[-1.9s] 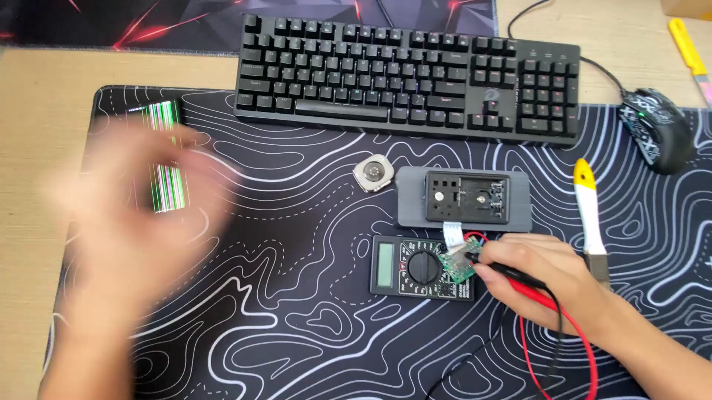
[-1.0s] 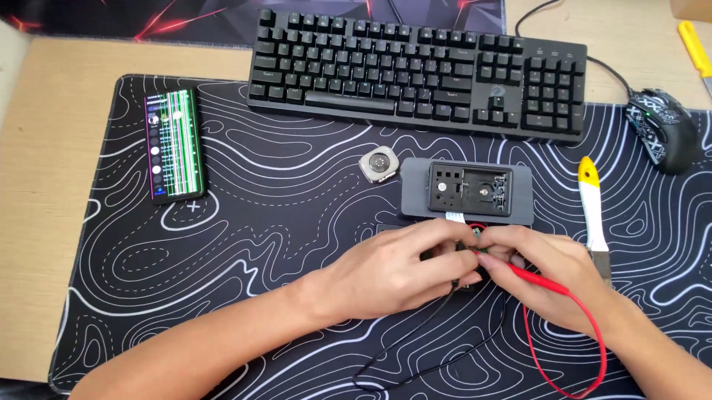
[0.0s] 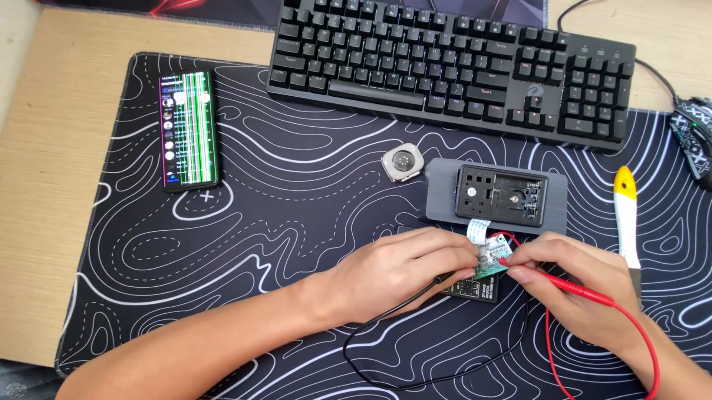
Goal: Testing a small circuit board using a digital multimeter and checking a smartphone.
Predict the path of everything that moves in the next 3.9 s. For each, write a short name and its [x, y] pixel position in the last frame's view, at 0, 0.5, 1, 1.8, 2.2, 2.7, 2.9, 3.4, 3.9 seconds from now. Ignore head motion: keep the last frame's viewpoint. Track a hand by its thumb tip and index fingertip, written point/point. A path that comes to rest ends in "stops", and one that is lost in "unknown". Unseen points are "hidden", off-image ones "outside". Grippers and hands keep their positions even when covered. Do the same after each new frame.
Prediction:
black multimeter probe: [454, 273] [446, 268] [447, 263] [447, 257] [447, 256] [450, 279] [444, 275] [452, 281] [446, 287]
right hand: [514, 273]/[511, 263] [518, 270]/[511, 264] [516, 266]/[511, 263] [512, 258]/[514, 261] stops

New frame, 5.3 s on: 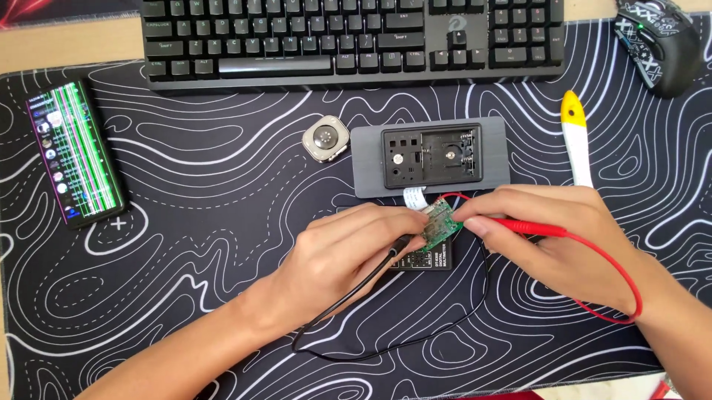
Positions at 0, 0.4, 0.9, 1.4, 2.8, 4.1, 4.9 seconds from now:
red multimeter probe: [517, 227] [510, 230] [500, 230] [496, 254] [522, 239] stops
black multimeter probe: [405, 241] [408, 241] [431, 235] [450, 234] [502, 214] stops
smartphone with green-striped screen: [76, 153] [76, 153] [76, 153] [76, 153] [84, 134] stops
left hand: [420, 247]/[423, 227] [425, 248]/[430, 231] [435, 239]/[446, 224] [438, 244]/[428, 212] [139, 195]/[48, 130] [118, 195]/[105, 173] [120, 187]/[80, 157]
right hand: [475, 226]/[458, 220] [466, 229]/[454, 223] [455, 248]/[459, 228] [437, 239]/[438, 226] [472, 222]/[470, 211] stops

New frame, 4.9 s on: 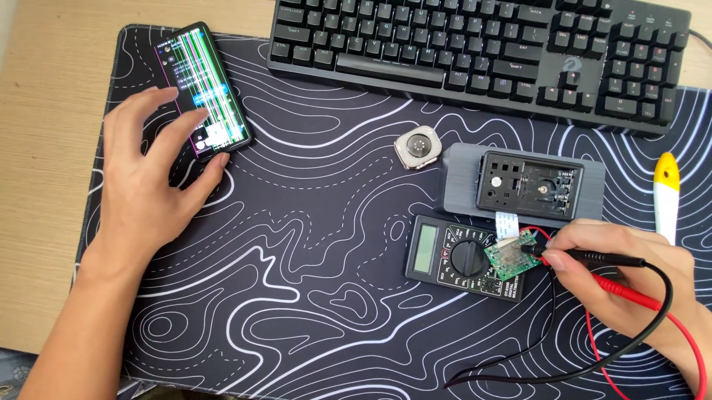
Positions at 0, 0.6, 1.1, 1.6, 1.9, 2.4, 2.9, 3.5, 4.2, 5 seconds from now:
red multimeter probe: [609, 286] [606, 285] [606, 286] [607, 285] [607, 285] [609, 285] [610, 285] [610, 286] [611, 286] [584, 277]
black multimeter probe: [590, 257] [586, 257] [585, 256] [586, 256] [588, 256] [590, 257] [591, 256] [593, 257] [593, 256] [550, 243]
smartphone with green-striped screen: [204, 91] [204, 92] [205, 92] [205, 91] [205, 92] [204, 91] [206, 91] [204, 92] [204, 92] [238, 104]
left hand: [220, 147]/[200, 112] [228, 148]/[193, 93] [220, 147]/[193, 118] [220, 151]/[201, 146] [221, 150]/[198, 139] [220, 150]/[203, 146] [221, 148]/[182, 118] [222, 150]/[184, 117] [219, 149]/[194, 144] [523, 301]/[560, 213]
right hand: [552, 256]/[552, 245] [551, 256]/[553, 245] [549, 254]/[551, 247] [551, 253]/[553, 246] [550, 256]/[554, 245] [553, 256]/[554, 247] [554, 256]/[557, 246] [555, 258]/[559, 243] [555, 256]/[558, 243] [530, 259]/[526, 235]

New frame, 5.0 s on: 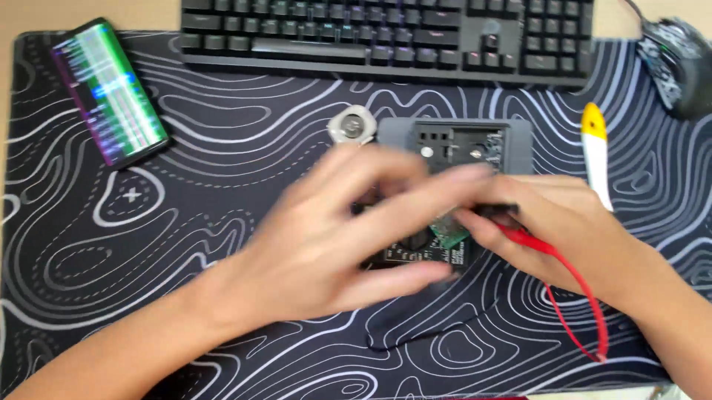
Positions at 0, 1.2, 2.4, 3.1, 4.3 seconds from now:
red multimeter probe: [517, 236] [511, 253] [522, 234] [517, 229] [496, 228]
black multimeter probe: [484, 208] [423, 214] [410, 221] [433, 245] [408, 245]
small green circuit board: [449, 228] [462, 216] [464, 214] [463, 214] [447, 225]
left hand: [446, 267]/[467, 175] [444, 222]/[453, 205] [432, 229]/[441, 213] [439, 241]/[448, 237] [423, 247]/[430, 237]
right hand: [469, 226]/[461, 202] [469, 252]/[481, 213] [486, 214]/[481, 213] [480, 212]/[479, 210] [480, 214]/[491, 213]

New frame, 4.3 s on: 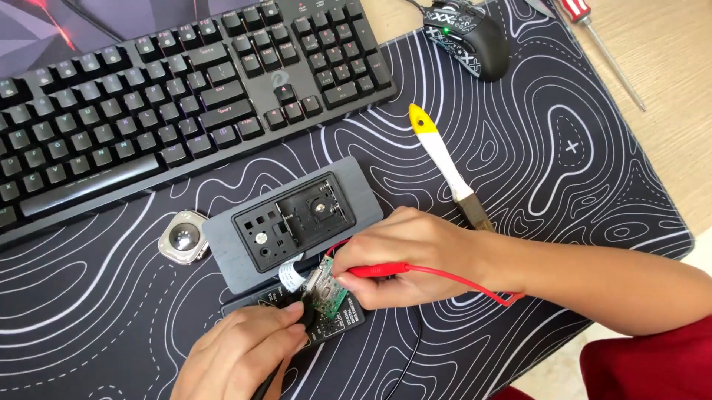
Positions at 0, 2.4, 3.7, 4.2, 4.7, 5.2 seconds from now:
red multimeter probe: [373, 270] [515, 165] [515, 165] [515, 165] [515, 165] [461, 201]
black multimeter probe: [284, 344] [297, 326] [296, 320] [279, 318] [293, 325] [294, 345]
small green circuit board: [327, 289] [323, 288] [322, 292] [305, 293] [324, 287] [331, 287]
screwdriver with flag-pattern handle: [595, 36] [689, 51] outside outside stops
yellow-handled knife: [538, 6] [654, 70] outside outside stops
left hand: [305, 332]/[302, 324] [298, 355]/[309, 332] [299, 341]/[310, 329] [285, 350]/[292, 335] [305, 362]/[309, 325] [314, 375]/[313, 328]
right hand: [339, 276]/[344, 275] [655, 89]/[684, 90] [702, 101]/outside outside unknown

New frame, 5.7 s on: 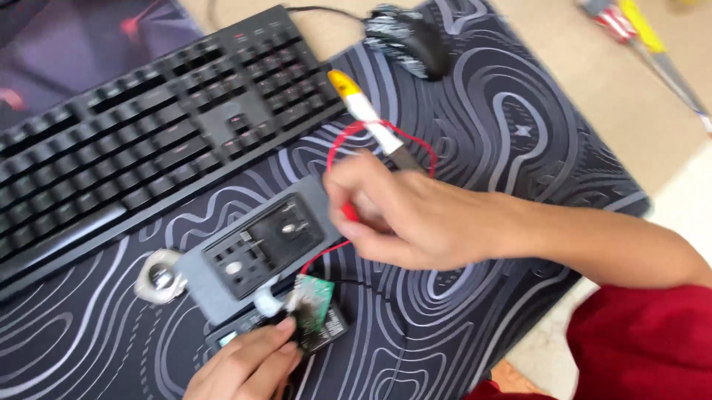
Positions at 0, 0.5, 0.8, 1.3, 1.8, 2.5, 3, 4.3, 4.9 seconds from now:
red multimeter probe: [345, 206] [376, 269] [367, 289] [423, 101] [423, 160] [363, 295] [364, 282] [362, 284] [361, 287]
black multimeter probe: [291, 344] [281, 368] [283, 373] [282, 385] [279, 385] [268, 384] [264, 388] [277, 353] [272, 366]
brush with white and yellow handle: [375, 124] [375, 124] [375, 124] [377, 122] [386, 173] [312, 172] stops
left hand: [298, 350]/[298, 340] [280, 398]/[299, 343] outside/[300, 342] [299, 385]/[301, 343] outside/[301, 343] [292, 355]/[290, 340] [291, 357]/[283, 343] [296, 328]/[289, 342] [288, 347]/[288, 347]
right hand: [350, 230]/[343, 209] [355, 294]/[339, 288] [342, 308]/[326, 298] [385, 140]/[411, 116] [410, 195]/[432, 186] [358, 299]/[335, 287] [346, 295]/[335, 287] stops

